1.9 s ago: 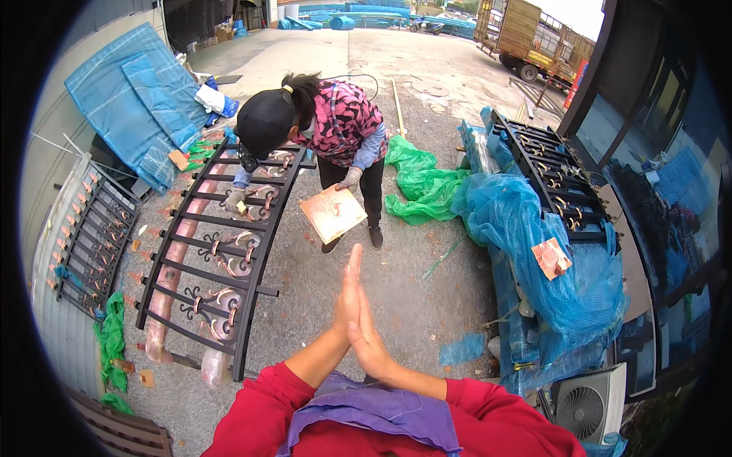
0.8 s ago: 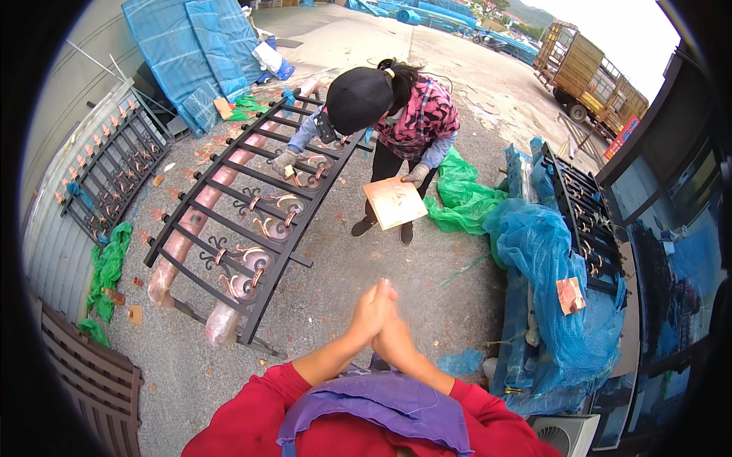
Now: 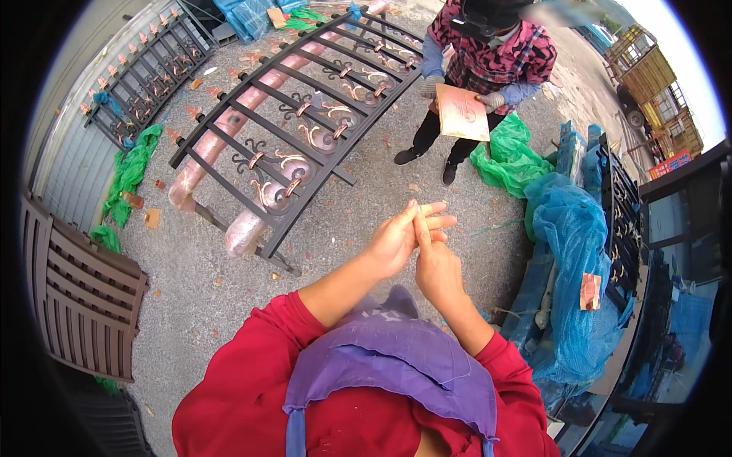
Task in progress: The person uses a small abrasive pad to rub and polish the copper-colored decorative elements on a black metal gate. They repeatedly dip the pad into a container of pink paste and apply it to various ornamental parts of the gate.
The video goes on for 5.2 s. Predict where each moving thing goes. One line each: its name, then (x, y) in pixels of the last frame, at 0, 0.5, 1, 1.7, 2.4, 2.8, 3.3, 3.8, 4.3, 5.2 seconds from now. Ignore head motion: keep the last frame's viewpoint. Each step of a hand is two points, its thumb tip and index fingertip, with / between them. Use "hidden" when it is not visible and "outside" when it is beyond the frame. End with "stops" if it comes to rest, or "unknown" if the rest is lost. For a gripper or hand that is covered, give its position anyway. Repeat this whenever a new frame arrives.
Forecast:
black metal gate panel with copper spear tips: (292, 120) (292, 120) (292, 120) (292, 120) (292, 120) (292, 120) (292, 120) (312, 115) (307, 102) (308, 56)
left hand: (412, 204)/(442, 213) (407, 220)/(422, 219) (352, 181)/(357, 202) (323, 160)/(336, 171) (286, 158)/(296, 162) (308, 123)/(316, 128) (291, 100)/(295, 108) (288, 92)/(286, 102) (291, 81)/(295, 92) (310, 23)/(313, 29)
right hand: (425, 255)/(421, 215) (406, 261)/(401, 224) (427, 261)/(424, 241) (429, 172)/(423, 163) (372, 146)/(365, 144) (361, 99)/(356, 100) (353, 71)/(350, 69) (343, 70)/(346, 68) (342, 64)/(344, 64) (350, 9)/(353, 11)

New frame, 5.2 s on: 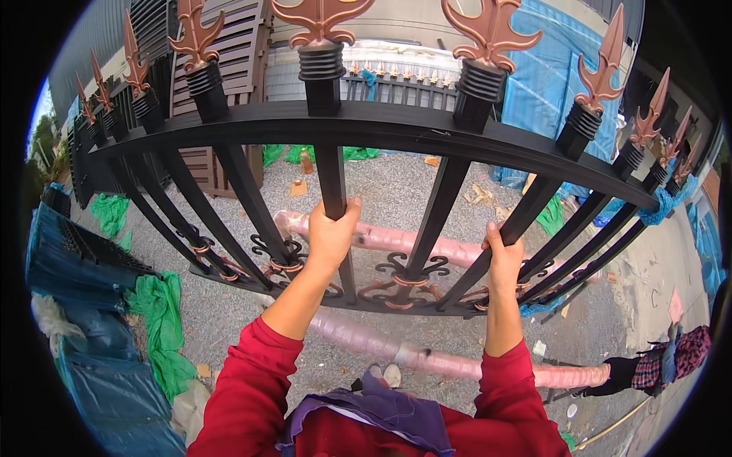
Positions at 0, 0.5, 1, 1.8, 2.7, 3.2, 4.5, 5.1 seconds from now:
black metal gate panel with copper spear tips: (377, 234) (333, 277) (278, 329) (235, 252) (162, 135) (200, 94) (343, 58) (421, 81)
left hand: (357, 199)/(353, 212) (351, 259)/(346, 249) (303, 313)/(291, 310) (237, 237)/(231, 225) (135, 142)/(133, 147) (174, 91)/(173, 95) (331, 46)/(326, 49) (393, 67)/(390, 67)
right hand: (487, 225)/(493, 232) (470, 256)/(480, 235) (426, 274)/(440, 271) (353, 184)/(358, 168) (178, 102)/(184, 103) (213, 59)/(225, 56) (375, 95)/(377, 97) (424, 47)/(424, 58)

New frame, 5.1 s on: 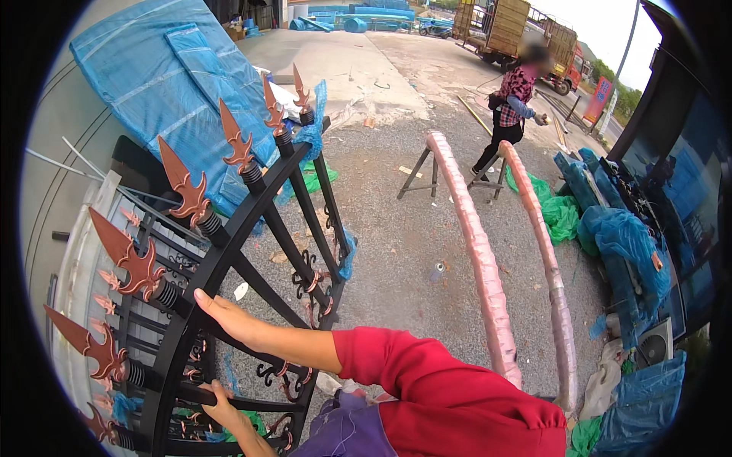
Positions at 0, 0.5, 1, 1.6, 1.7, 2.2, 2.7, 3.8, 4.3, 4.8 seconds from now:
black metal gate panel with copper spear tips: (265, 320) (272, 291) (298, 294) (307, 315) (308, 316) (281, 336) (263, 325) (173, 333) (170, 354) (175, 355)
left hand: (212, 382)/(214, 390) (226, 339)/(210, 329) (238, 320)/(248, 311) (292, 322)/(300, 323) (296, 335)/(304, 337) (283, 371)/(287, 373) (255, 355)/(259, 358) (143, 346)/(144, 346) (136, 383)/(136, 380) (138, 385)/(142, 385)
right hand: (198, 293)/(197, 301) (252, 260)/(244, 269) (298, 243)/(287, 261) (329, 246)/(328, 262) (329, 246)/(328, 261) (318, 235)/(315, 248) (300, 223)/(289, 240) (172, 226)/(175, 239) (142, 271)/(145, 285) (144, 286)/(147, 301)

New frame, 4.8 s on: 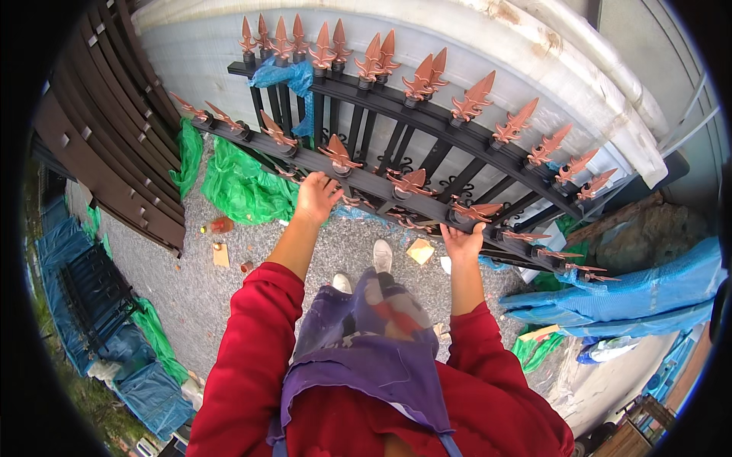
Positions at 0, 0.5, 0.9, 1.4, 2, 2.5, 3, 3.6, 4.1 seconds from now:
black metal gate panel with copper spear tips: (389, 199) (382, 174) (385, 164) (400, 161) (400, 161) (400, 161) (400, 161) (400, 161) hidden
left hand: (323, 173)/(330, 168) (332, 219)/(336, 214) (325, 232)/(329, 225) (309, 256)/(322, 242) unknown
right hand: (487, 224)/(465, 213) (486, 188)/(467, 184) (473, 182)/(465, 181) (429, 280)/(432, 278) (400, 338)/(403, 335) (416, 370)/(417, 368) (408, 398)/(408, 396) (376, 423)/(373, 421) (344, 414)/(342, 409)

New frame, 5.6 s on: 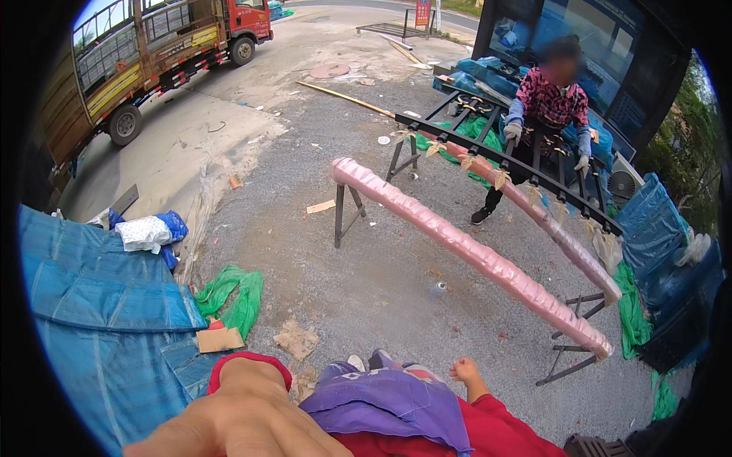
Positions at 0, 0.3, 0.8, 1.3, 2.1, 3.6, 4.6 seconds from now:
right hand: (455, 363)/(455, 366) (432, 344)/(432, 346) (357, 247)/(356, 247) (323, 223)/(326, 225) (314, 155)/(318, 158) (369, 98)/(370, 101) (365, 129)/(364, 132)

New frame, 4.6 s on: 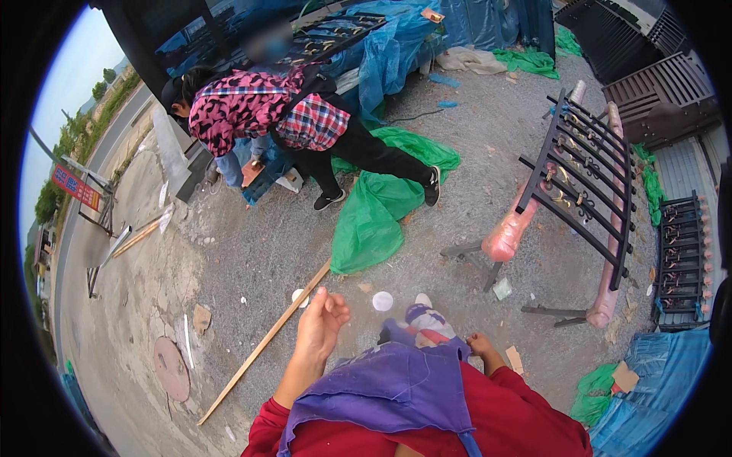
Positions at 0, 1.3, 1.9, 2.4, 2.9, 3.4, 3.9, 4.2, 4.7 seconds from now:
paste-smeared cardboard square with small pad: (432, 15) (432, 15) (432, 15) (432, 15) (430, 17) (438, 10) outside (510, 8) (565, 21)
left hand: (321, 291)/(328, 307) (462, 104)/(461, 110) (485, 63)/(483, 68) (448, 43)/(449, 47) (429, 35)/(427, 38) (434, 27)/(433, 28) (459, 12)/(458, 13) (503, 20)/(503, 22) (557, 34)/(558, 37)
right hand: (465, 340)/(466, 342) (496, 187)/(494, 192) (520, 122)/(519, 126) (516, 115)/(515, 118) (529, 84)/(530, 87) (536, 106)/(537, 108) (544, 66)/(544, 68) (546, 64)/(545, 67) (571, 41)/(570, 44)

